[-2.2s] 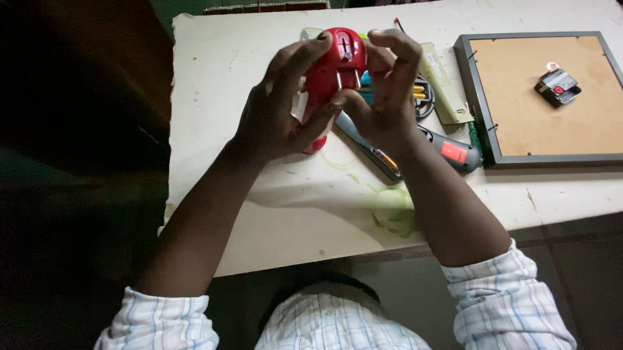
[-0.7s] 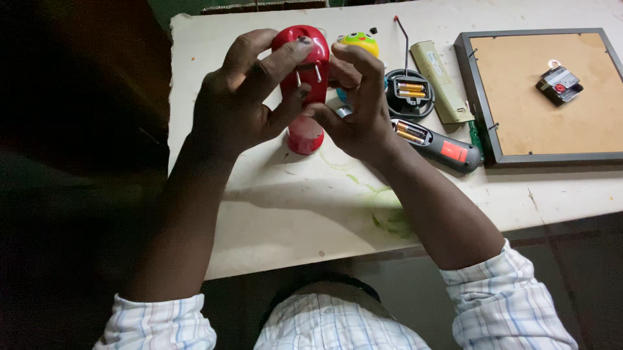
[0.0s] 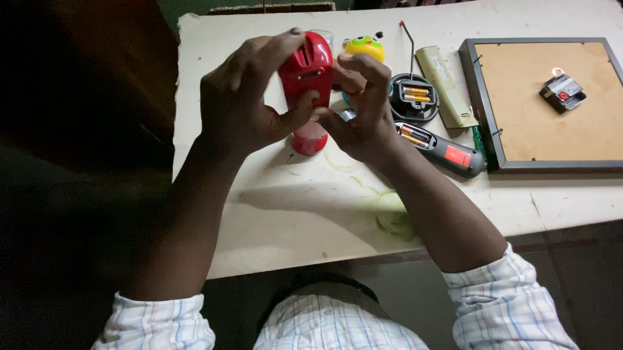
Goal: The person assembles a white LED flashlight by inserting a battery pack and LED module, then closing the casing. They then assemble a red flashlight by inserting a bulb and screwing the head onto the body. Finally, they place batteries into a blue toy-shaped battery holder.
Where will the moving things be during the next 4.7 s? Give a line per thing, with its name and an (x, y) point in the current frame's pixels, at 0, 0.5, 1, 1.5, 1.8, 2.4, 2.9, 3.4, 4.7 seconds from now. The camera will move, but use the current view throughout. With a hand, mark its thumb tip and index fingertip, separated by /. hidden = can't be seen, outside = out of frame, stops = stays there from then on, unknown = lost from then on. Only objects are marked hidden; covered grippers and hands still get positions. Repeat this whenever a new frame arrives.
red flashlight: (308, 89) (311, 86) (284, 93) (291, 93) (285, 96) (281, 94) (306, 97) (251, 85) (273, 87)
left hand: (315, 94)/(291, 49) (302, 90)/(287, 40) (317, 105)/(311, 57) (316, 98)/(308, 45) (316, 104)/(315, 51) (318, 114)/(320, 56) (322, 98)/(310, 51) (205, 67)/(212, 53) (272, 73)/(249, 66)
right hand: (312, 115)/(347, 62) (314, 116)/(348, 63) (345, 98)/(344, 51) (343, 97)/(347, 48) (343, 107)/(344, 55) (350, 103)/(346, 53) (329, 103)/(336, 54) (308, 149)/(322, 80) (291, 151)/(304, 111)

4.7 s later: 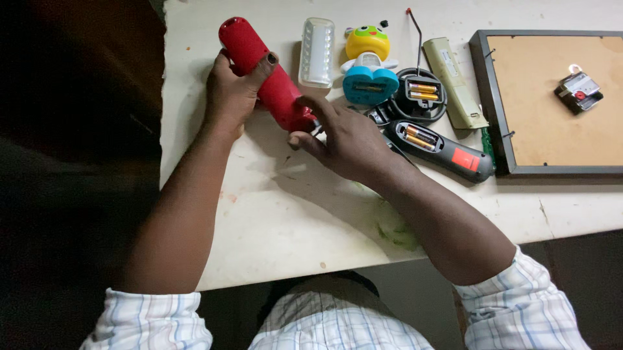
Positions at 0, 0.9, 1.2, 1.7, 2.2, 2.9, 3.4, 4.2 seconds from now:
yellow-headed toy with blue base: (369, 66) (369, 66) (369, 66) (369, 66) (357, 67) (369, 81) (368, 80) (370, 92)
left hand: (273, 60)/(250, 53) (257, 64)/(257, 53) (347, 106)/(345, 96) (316, 92)/(325, 60) (326, 85)/(330, 76) (352, 120)/(347, 41) (353, 118)/(347, 48) (351, 122)/(358, 53)
right hand: (292, 144)/(307, 101) (404, 61)/(409, 58) (403, 74)/(404, 65) (398, 92)/(393, 80) (373, 88)/(375, 68) (383, 72)/(382, 59) (384, 91)/(391, 81) (383, 106)/(369, 100)

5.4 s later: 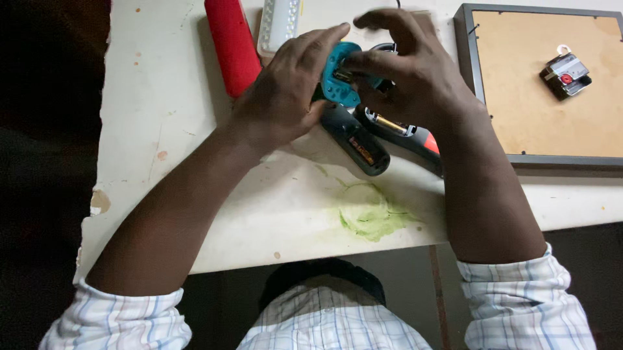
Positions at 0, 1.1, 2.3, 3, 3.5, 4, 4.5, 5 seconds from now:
yellow-headed toy with blue base: (340, 73) (339, 59) (332, 56) (318, 51) (330, 57) (330, 56) (343, 74) (338, 70)
gold and black battery: (343, 75) (339, 67) (332, 63) (315, 56) (326, 62) (329, 62) (348, 73) (344, 78)
left hand: (328, 104)/(341, 27) (326, 102)/(328, 21) (322, 102)/(317, 20) (311, 95)/(303, 8) (324, 103)/(322, 13) (344, 106)/(305, 21) (330, 123)/(334, 22) (344, 118)/(324, 20)
right hand: (361, 81)/(351, 64) (351, 78)/(360, 40) (351, 70)/(360, 67) (352, 63)/(359, 59) (355, 66)/(360, 51) (352, 86)/(360, 26) (361, 50)/(372, 23) (354, 76)/(354, 60)

